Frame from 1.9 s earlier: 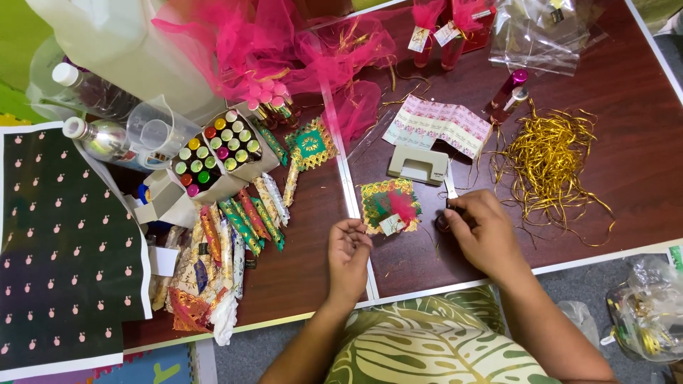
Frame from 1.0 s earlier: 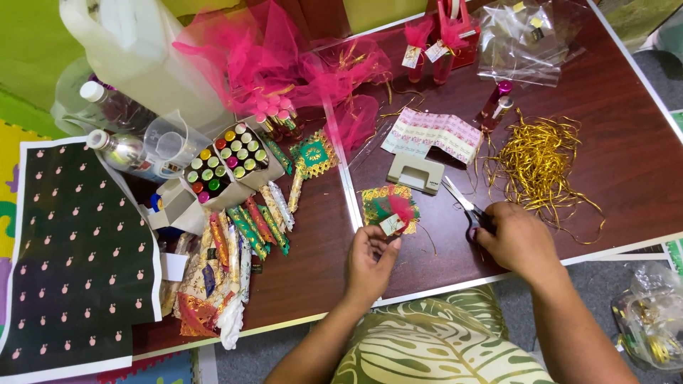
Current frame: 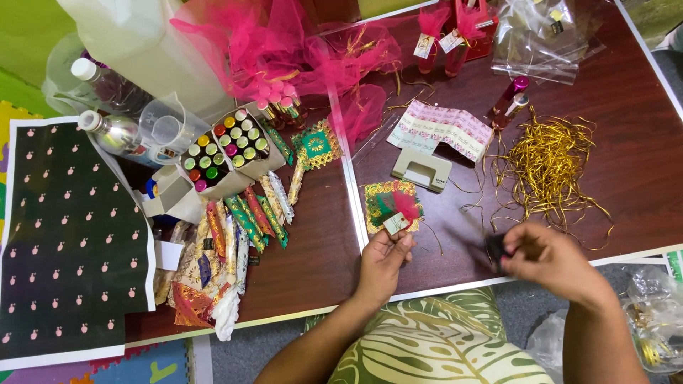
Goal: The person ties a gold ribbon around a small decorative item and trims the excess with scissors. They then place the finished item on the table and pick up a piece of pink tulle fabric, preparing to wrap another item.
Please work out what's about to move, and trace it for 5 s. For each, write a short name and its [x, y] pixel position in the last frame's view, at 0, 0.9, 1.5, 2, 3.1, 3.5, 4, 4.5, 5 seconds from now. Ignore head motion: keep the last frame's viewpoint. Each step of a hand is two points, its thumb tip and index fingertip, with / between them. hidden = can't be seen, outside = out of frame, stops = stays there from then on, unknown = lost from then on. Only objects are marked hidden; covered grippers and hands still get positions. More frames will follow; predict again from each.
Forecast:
scissors with black and red handles: [488, 239] [442, 259] [443, 254] [451, 254] [487, 233] [487, 232] [479, 203] stops
left hand: [408, 240]/[410, 237] [405, 249]/[403, 249] [405, 247]/[406, 247] [405, 247]/[406, 245] [403, 251]/[403, 250] [403, 250]/[403, 250] [398, 240]/[384, 206] [404, 251]/[387, 209] [404, 237]/[403, 218]
right hand: [505, 268]/[507, 250] [459, 280]/[448, 255] [461, 274]/[449, 252] [472, 274]/[460, 255] [516, 241]/[497, 238] [515, 243]/[500, 237] [499, 218]/[491, 207] [426, 237]/[427, 223] [430, 224]/[425, 213]

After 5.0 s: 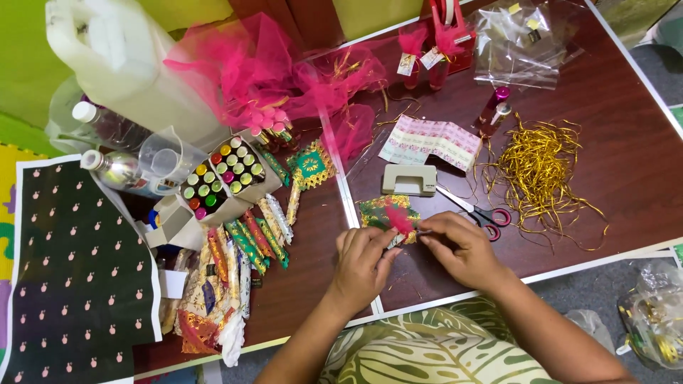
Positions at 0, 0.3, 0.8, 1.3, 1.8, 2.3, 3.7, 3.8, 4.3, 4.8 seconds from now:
left hand: [398, 251]/[396, 232] [394, 248]/[396, 239] [384, 242]/[391, 237] [384, 237]/[388, 239] [376, 235]/[387, 242] [375, 233]/[384, 239] [389, 242]/[376, 228] [390, 242]/[377, 228] [379, 231]/[368, 217] [379, 231]/[370, 219]
right hand: [423, 236]/[417, 226] [412, 233]/[406, 228] [412, 231]/[409, 225] [414, 227]/[410, 232] [415, 228]/[412, 238] [413, 227]/[411, 234] [399, 249]/[405, 224] [398, 247]/[403, 223] [398, 241]/[400, 226] [399, 246]/[401, 243]

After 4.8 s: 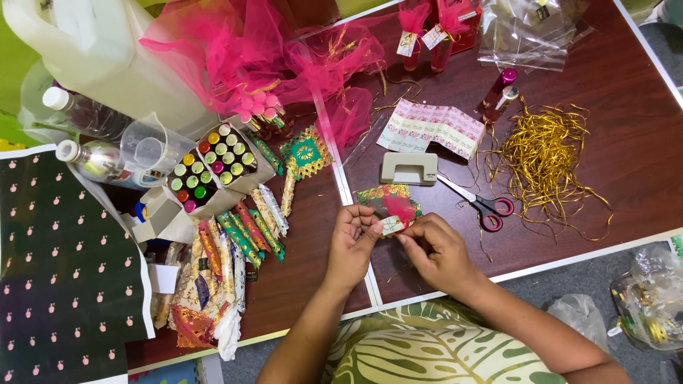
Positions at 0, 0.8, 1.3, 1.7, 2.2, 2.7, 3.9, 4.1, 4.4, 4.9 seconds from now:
left hand: [380, 223]/[370, 211] [380, 225]/[370, 211] [380, 228]/[370, 215] [386, 235]/[377, 221] [399, 235]/[387, 224] [400, 234]/[389, 224] [393, 245]/[378, 214] [403, 251]/[382, 213] [412, 236]/[392, 214] [398, 231]/[395, 212]
right hand: [401, 239]/[403, 236] [410, 233]/[414, 234] [415, 229]/[417, 236] [416, 232]/[418, 239] [407, 243]/[411, 246] [403, 247]/[407, 251] [408, 243]/[414, 240] [430, 231]/[432, 224] [411, 221]/[412, 218] [412, 221]/[413, 221]

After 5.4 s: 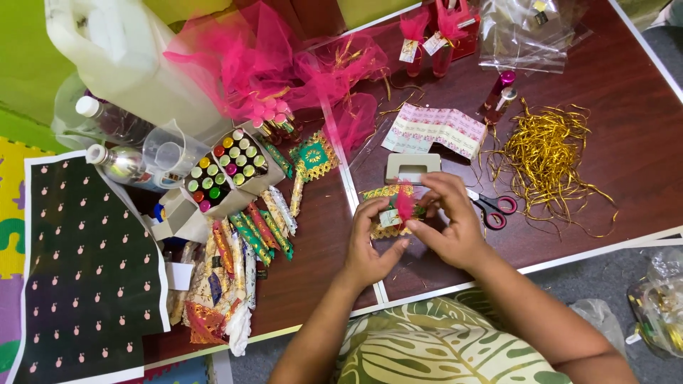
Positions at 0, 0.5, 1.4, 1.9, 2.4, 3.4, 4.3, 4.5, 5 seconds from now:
small bottle wrapped in pink tulle with tag and gold ribbon: [401, 212] [403, 215] [402, 214] [400, 214] [403, 218] [398, 223] [422, 199] [473, 103] [464, 39]
left hand: [408, 238]/[388, 201] [403, 232]/[390, 216] [375, 227]/[376, 212] [371, 210]/[368, 192] [410, 219]/[408, 205] [392, 225]/[388, 226] [360, 204]/[359, 205] [371, 206]/[370, 208] [392, 218]/[391, 220]
right hand: [410, 220]/[423, 179] [407, 209]/[407, 206] [427, 200]/[423, 185] [395, 237]/[399, 213] [399, 229]/[397, 216] [398, 236]/[395, 219] [404, 221]/[409, 197] [439, 132]/[452, 110] [451, 74]/[467, 56]

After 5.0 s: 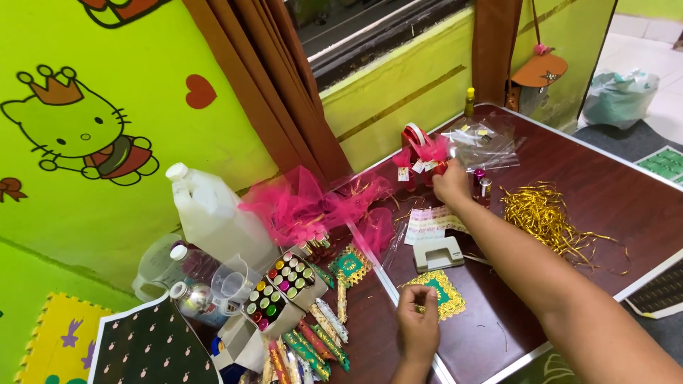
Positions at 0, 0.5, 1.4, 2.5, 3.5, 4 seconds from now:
left hand: [433, 291]/[433, 294] [447, 298]/[446, 302] [420, 284]/[420, 285] [453, 306]/[434, 289] [424, 304]/[412, 289] [428, 313]/[416, 298]
right hand: [438, 181]/[445, 169] [451, 178]/[452, 162] [443, 302]/[440, 292] [463, 313]/[459, 299] [513, 292]/[508, 268] [527, 275]/[524, 264]

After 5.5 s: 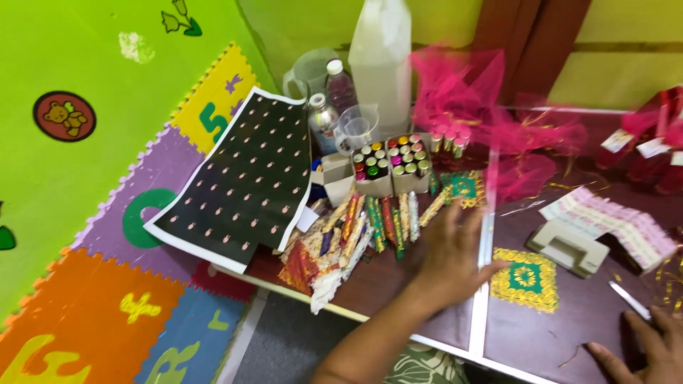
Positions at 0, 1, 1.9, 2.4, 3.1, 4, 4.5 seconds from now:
piece of pink tulle fabric: [455, 87] [455, 79] [481, 64] [452, 198] [445, 71] [432, 78] [431, 19]
left hand: [508, 267]/[485, 206] [446, 124]/[453, 109] outside [475, 136]/[465, 152] [438, 50]/[424, 36] [429, 59]/[424, 62] [415, 28]/[415, 29]
right hand: [593, 350]/[630, 316] [590, 345]/[625, 315] [588, 340]/[620, 315] [598, 345]/[624, 322] [588, 340]/[621, 319] [600, 333]/[604, 311] [609, 341]/[606, 321]

